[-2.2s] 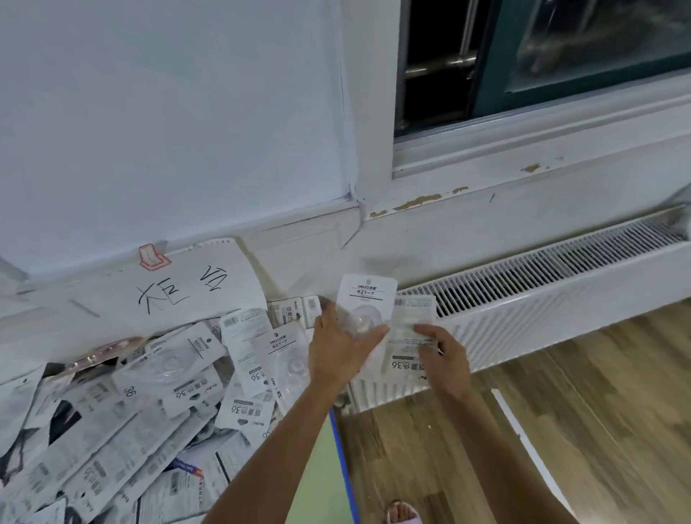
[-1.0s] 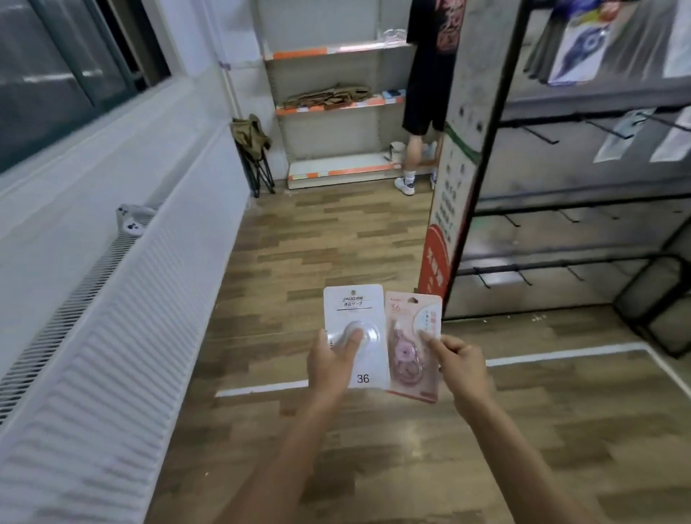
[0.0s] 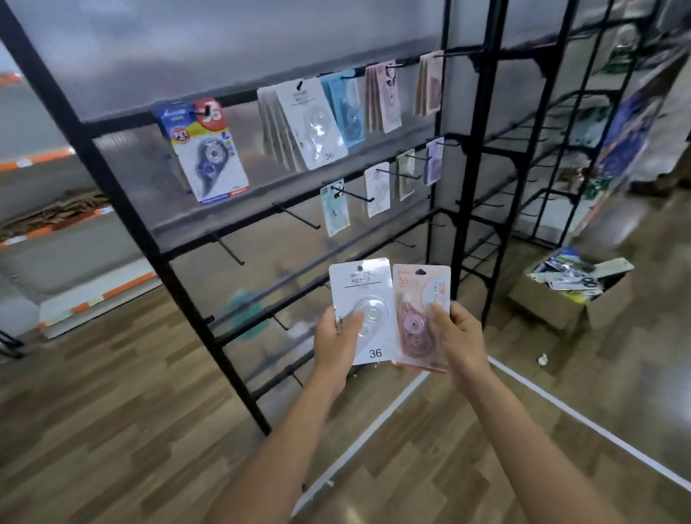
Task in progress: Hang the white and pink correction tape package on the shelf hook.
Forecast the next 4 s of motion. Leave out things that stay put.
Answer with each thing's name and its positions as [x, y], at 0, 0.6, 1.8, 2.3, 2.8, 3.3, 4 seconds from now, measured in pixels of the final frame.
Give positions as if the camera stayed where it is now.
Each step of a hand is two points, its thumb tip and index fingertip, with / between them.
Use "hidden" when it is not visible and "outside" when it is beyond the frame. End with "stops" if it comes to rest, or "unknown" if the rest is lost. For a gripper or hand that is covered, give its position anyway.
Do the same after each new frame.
white correction tape package: [364, 311] [430, 210] [419, 206] [384, 193] [380, 192] [373, 190] [373, 190]
pink correction tape package: [421, 317] [475, 200] [432, 183] [434, 179] [437, 165] [454, 116] [491, 76]
left hand: [363, 310]/[358, 308] [435, 208]/[427, 192] [413, 192]/[416, 195] [383, 185]/[387, 196] [382, 184]/[377, 196] [417, 134]/[415, 136] [487, 64]/[482, 80]
right hand: [431, 303]/[422, 308] [477, 190]/[472, 196] [431, 178]/[429, 180] [435, 172]/[432, 174] [437, 159]/[435, 161] [456, 107]/[453, 112] [493, 67]/[488, 71]

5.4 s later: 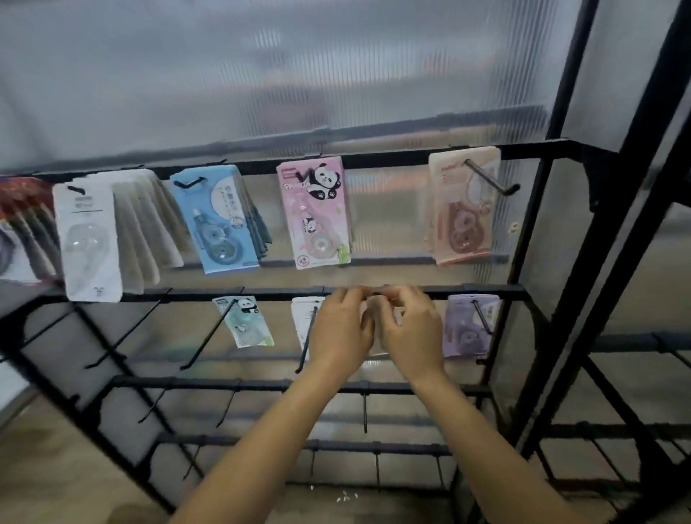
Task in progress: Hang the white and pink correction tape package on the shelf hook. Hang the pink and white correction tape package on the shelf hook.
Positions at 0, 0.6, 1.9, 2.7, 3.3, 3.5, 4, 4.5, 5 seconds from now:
left hand: [367, 307]/[371, 290] outside unknown
right hand: [381, 298]/[378, 295] outside unknown

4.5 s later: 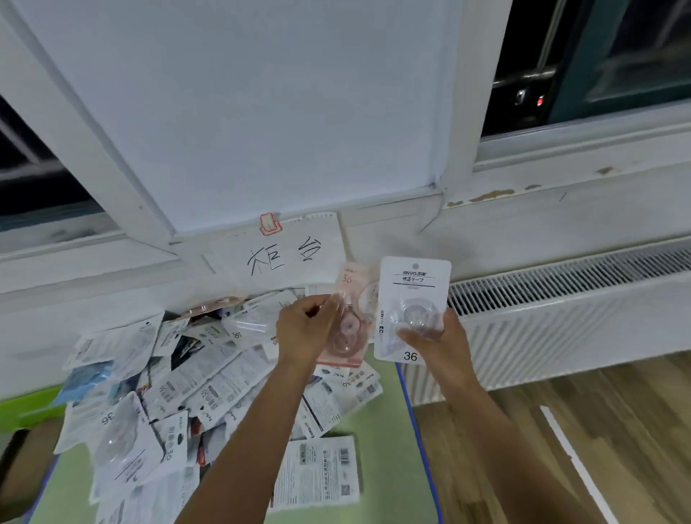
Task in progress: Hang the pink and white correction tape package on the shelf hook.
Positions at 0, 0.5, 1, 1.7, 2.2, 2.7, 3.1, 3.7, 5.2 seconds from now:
white correction tape package: [411, 309] [578, 502] hidden hidden hidden hidden hidden hidden hidden
pink correction tape package: [350, 314] [484, 414] outside hidden hidden hidden hidden hidden hidden
left hand: [335, 293]/[341, 301] [474, 398]/[485, 423] unknown
right hand: [395, 331]/[417, 307] outside/[598, 495] unknown

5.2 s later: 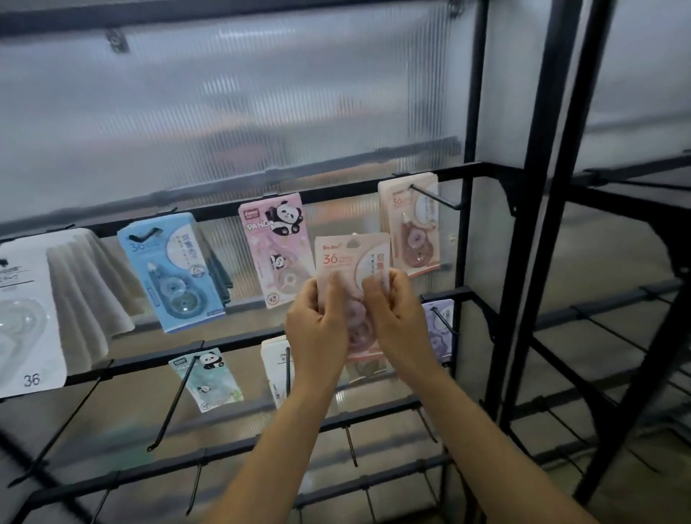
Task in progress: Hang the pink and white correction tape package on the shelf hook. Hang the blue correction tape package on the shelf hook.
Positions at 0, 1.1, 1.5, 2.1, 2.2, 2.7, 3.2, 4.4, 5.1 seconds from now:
pink correction tape package: [354, 294] [453, 265] [414, 231] [420, 225] stops
left hand: [335, 271]/[346, 284] [429, 269]/[444, 286] [410, 284]/[393, 269] [358, 321]/[352, 309] [329, 341]/[326, 329] outside unknown
right hand: [364, 276]/[362, 281] [462, 234]/[470, 236] [425, 208]/[429, 218] [384, 299]/[390, 284] [349, 326]/[350, 312] outside unknown

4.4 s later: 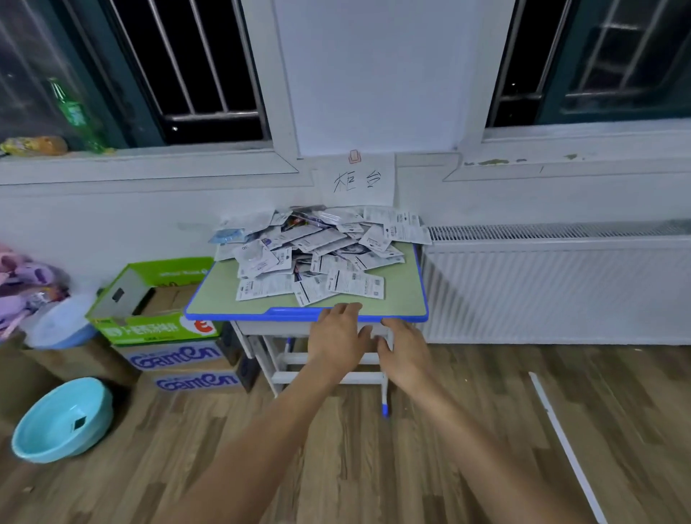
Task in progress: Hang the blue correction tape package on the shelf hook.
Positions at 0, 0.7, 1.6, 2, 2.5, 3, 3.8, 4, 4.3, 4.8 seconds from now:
blue panda correction tape package: [374, 259] [374, 259] [341, 246] [351, 242] [416, 248] [644, 345] hidden hidden hidden hidden
blue panda correction tape package: [357, 284] [357, 284] [338, 263] [336, 227] [397, 243] [574, 302] hidden hidden hidden hidden
left hand: [368, 322]/[356, 299] [349, 275]/[330, 266] [333, 257]/[338, 257] [337, 213]/[338, 222] [402, 240]/[406, 239] [571, 279]/[579, 288] unknown
right hand: [380, 335]/[382, 318] [380, 267]/[376, 254] [354, 252]/[351, 251] [356, 229]/[354, 227] [436, 239]/[431, 232] outside/[670, 348] unknown

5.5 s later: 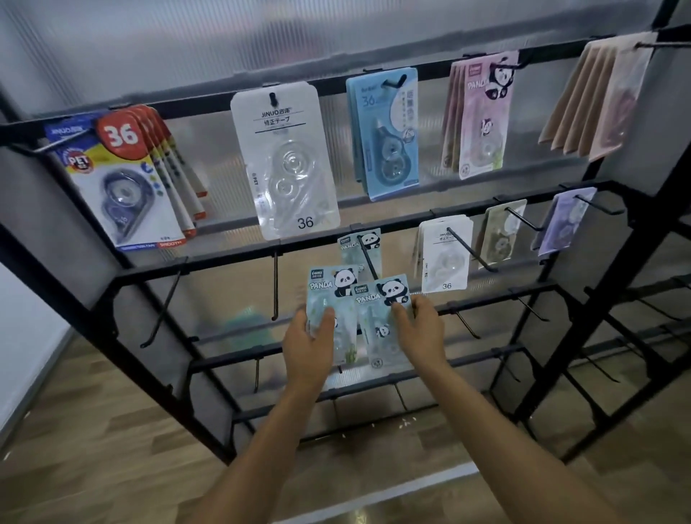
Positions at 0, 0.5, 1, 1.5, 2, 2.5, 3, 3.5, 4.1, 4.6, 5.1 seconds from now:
blue panda correction tape package: [385, 322] [362, 255] [362, 262] [362, 262] [360, 247] hidden hidden hidden hidden hidden hidden
blue panda correction tape package: [333, 316] [356, 314] [393, 327] [393, 325] [376, 284] [367, 254] [359, 271] hidden hidden hidden hidden
left hand: [328, 308]/[327, 309] [341, 305]/[340, 297] [372, 323]/[375, 314] [372, 325]/[378, 315] [361, 286]/[356, 301] [358, 267]/[346, 280] [252, 393]/[247, 381] outside unknown
right hand: [395, 300]/[399, 312] [373, 255]/[374, 267] [375, 254]/[379, 268] [375, 254]/[377, 267] [392, 258]/[381, 262] [381, 279]/[378, 278] [261, 378]/[262, 383] outside unknown

